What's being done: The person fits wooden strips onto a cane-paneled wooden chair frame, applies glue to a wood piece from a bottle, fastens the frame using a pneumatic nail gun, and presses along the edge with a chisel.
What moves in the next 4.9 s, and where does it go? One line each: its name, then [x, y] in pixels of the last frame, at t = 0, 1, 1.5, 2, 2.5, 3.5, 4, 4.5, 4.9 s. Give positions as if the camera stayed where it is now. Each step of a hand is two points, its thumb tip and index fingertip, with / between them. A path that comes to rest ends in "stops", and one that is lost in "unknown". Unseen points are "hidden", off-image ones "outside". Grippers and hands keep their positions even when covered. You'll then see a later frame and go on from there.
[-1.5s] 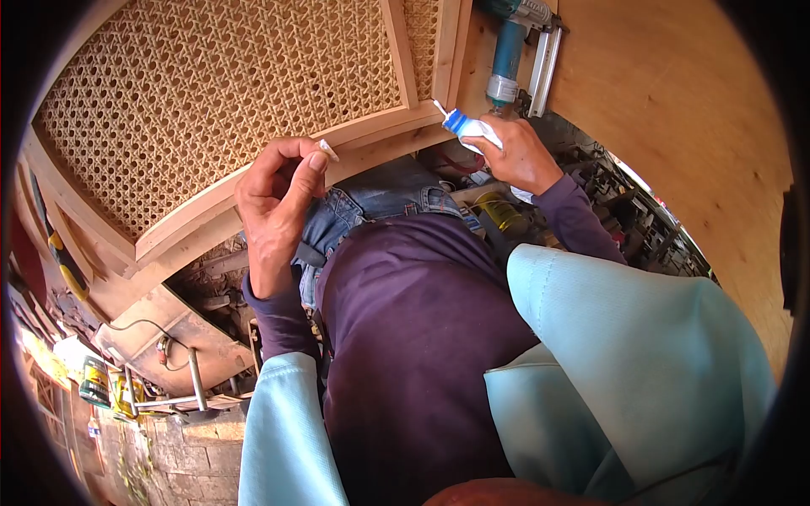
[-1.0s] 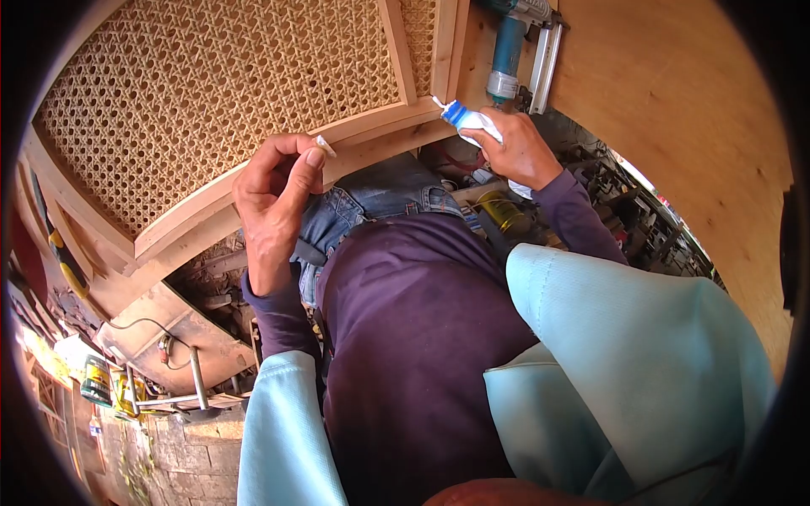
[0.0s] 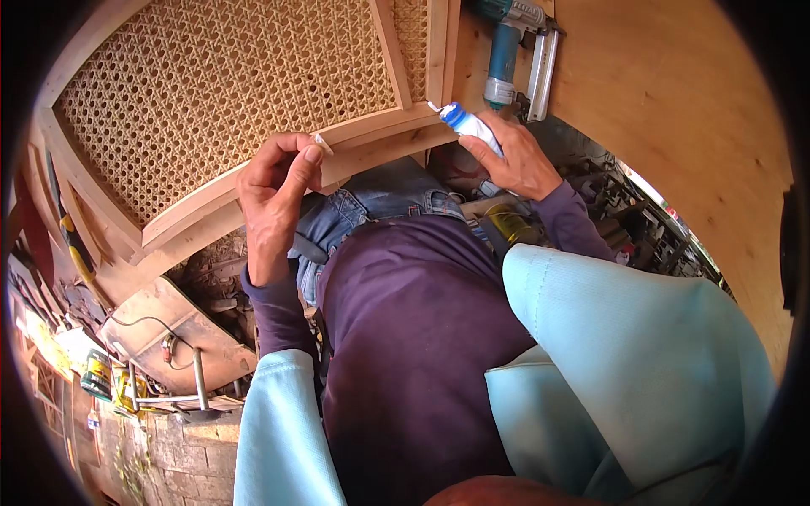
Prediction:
plastic glue bottle with blue cap: [478, 134] [574, 131] hidden hidden hidden hidden hidden hidden hidden
small sliver of wood: [323, 143] [325, 143] [199, 244] [181, 268] [182, 238] [402, 148] [418, 134] [460, 116] [450, 123]
left hand: [314, 149]/[317, 148] [318, 149]/[322, 149] [200, 253]/[210, 244] [179, 272]/[185, 267] [178, 250]/[187, 242] [400, 150]/[392, 158] [415, 132]/[407, 141] [460, 122]/[449, 133] [445, 125]/[444, 137]
right hand: [463, 142]/[474, 128] [617, 221]/[578, 66] unknown

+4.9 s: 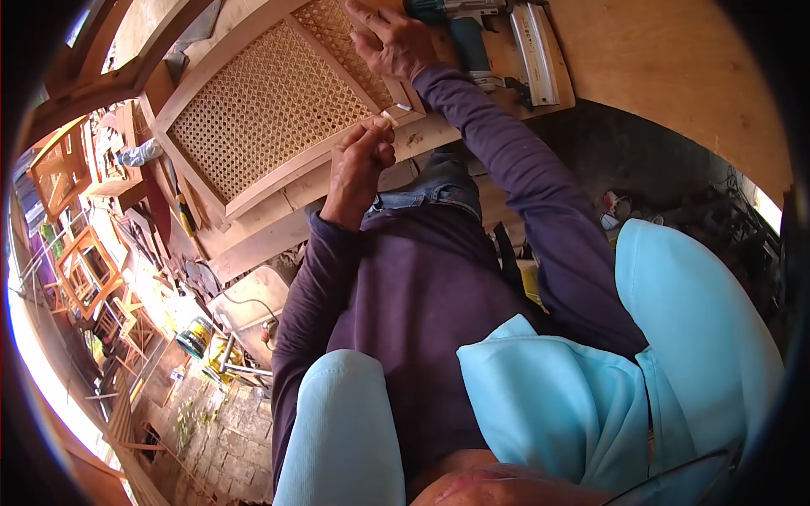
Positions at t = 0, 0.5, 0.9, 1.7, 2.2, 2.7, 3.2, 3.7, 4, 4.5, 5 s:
small sliver of wood: [389, 118] [398, 118] [401, 109] [401, 108] [405, 109] hidden hidden hidden hidden hidden hidden
left hand: [381, 121]/[389, 130] [395, 120]/[401, 129] [397, 111]/[404, 120] [400, 107]/[405, 115] [402, 109]/[402, 118] [407, 146]/[406, 117] [404, 142]/[406, 111] [406, 142]/[410, 113] [407, 143]/[412, 113] [401, 142]/[404, 110] [400, 142]/[401, 110]

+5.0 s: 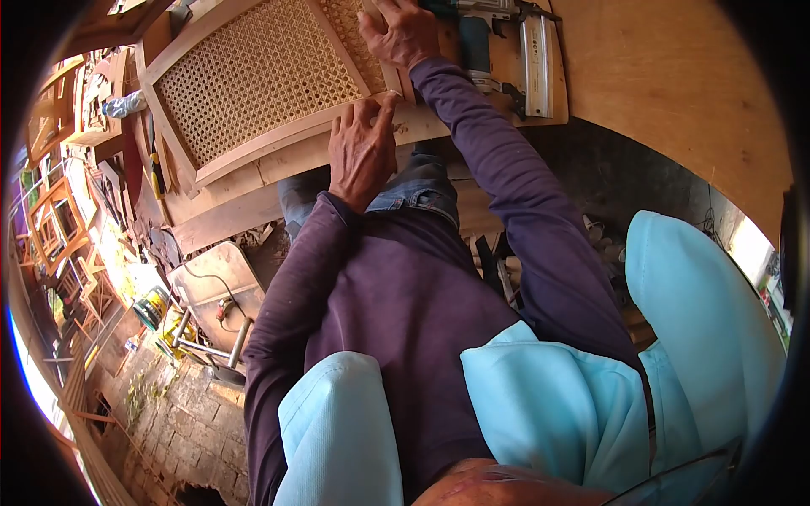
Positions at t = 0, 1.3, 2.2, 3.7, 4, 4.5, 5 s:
left hand: [386, 128]/[393, 95] [369, 128]/[384, 124] [228, 201]/[232, 190] outside outside outside outside

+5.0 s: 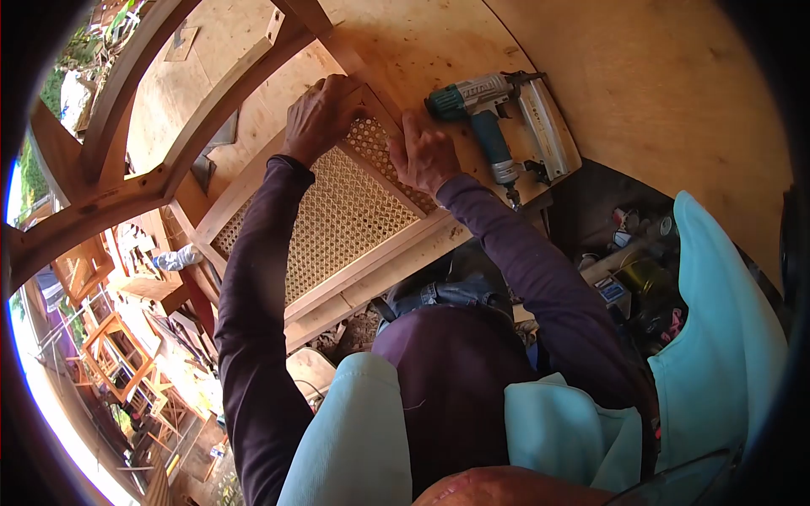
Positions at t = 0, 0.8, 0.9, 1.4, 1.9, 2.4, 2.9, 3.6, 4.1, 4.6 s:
teal and silver pneumatic nail gun: [491, 120] [496, 121] [492, 118] [495, 119] [500, 156] [248, 240] [287, 190] [330, 157] [329, 148] [335, 149]
left hand: [365, 108]/[347, 81] [499, 138]/[476, 131] [495, 134]/[466, 121] [506, 126]/[490, 128] [521, 167]/[499, 144] [289, 250]/[256, 235] [315, 206]/[286, 186] [349, 176]/[321, 155] [344, 169]/[313, 132] [351, 177]/[318, 133]
right hand: [389, 141]/[405, 115] [388, 144]/[406, 110] [392, 153]/[411, 122] [404, 192]/[417, 162] [565, 376]/[549, 373] [384, 142]/[411, 109] [383, 126]/[398, 110] [381, 129]/[398, 111] [381, 130]/[399, 115] [386, 133]/[404, 123]

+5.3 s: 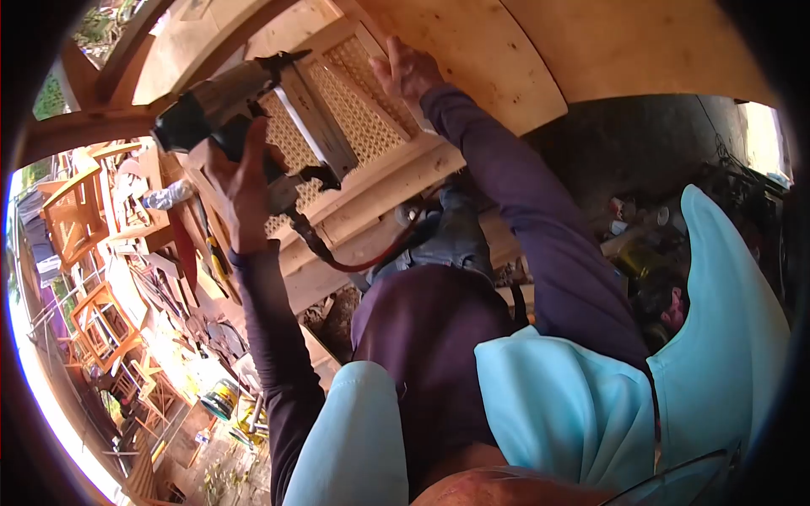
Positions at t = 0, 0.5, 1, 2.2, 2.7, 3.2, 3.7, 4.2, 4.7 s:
teal and silver pneumatic nail gun: [248, 126] [264, 193] [289, 193] [379, 184] [380, 164] [387, 159] [394, 148] [389, 148] [370, 176]
left hand: [264, 120]/[252, 119] [258, 193]/[256, 184] [292, 197]/[286, 187] [406, 191]/[387, 193] [407, 177]/[382, 173] [415, 175]/[387, 166] [417, 168]/[382, 147] [414, 171]/[380, 154] [398, 190]/[372, 186]
right hand: [373, 61]/[391, 48] [372, 67]/[389, 35] [373, 73]/[386, 37] [379, 87]/[387, 38] stops

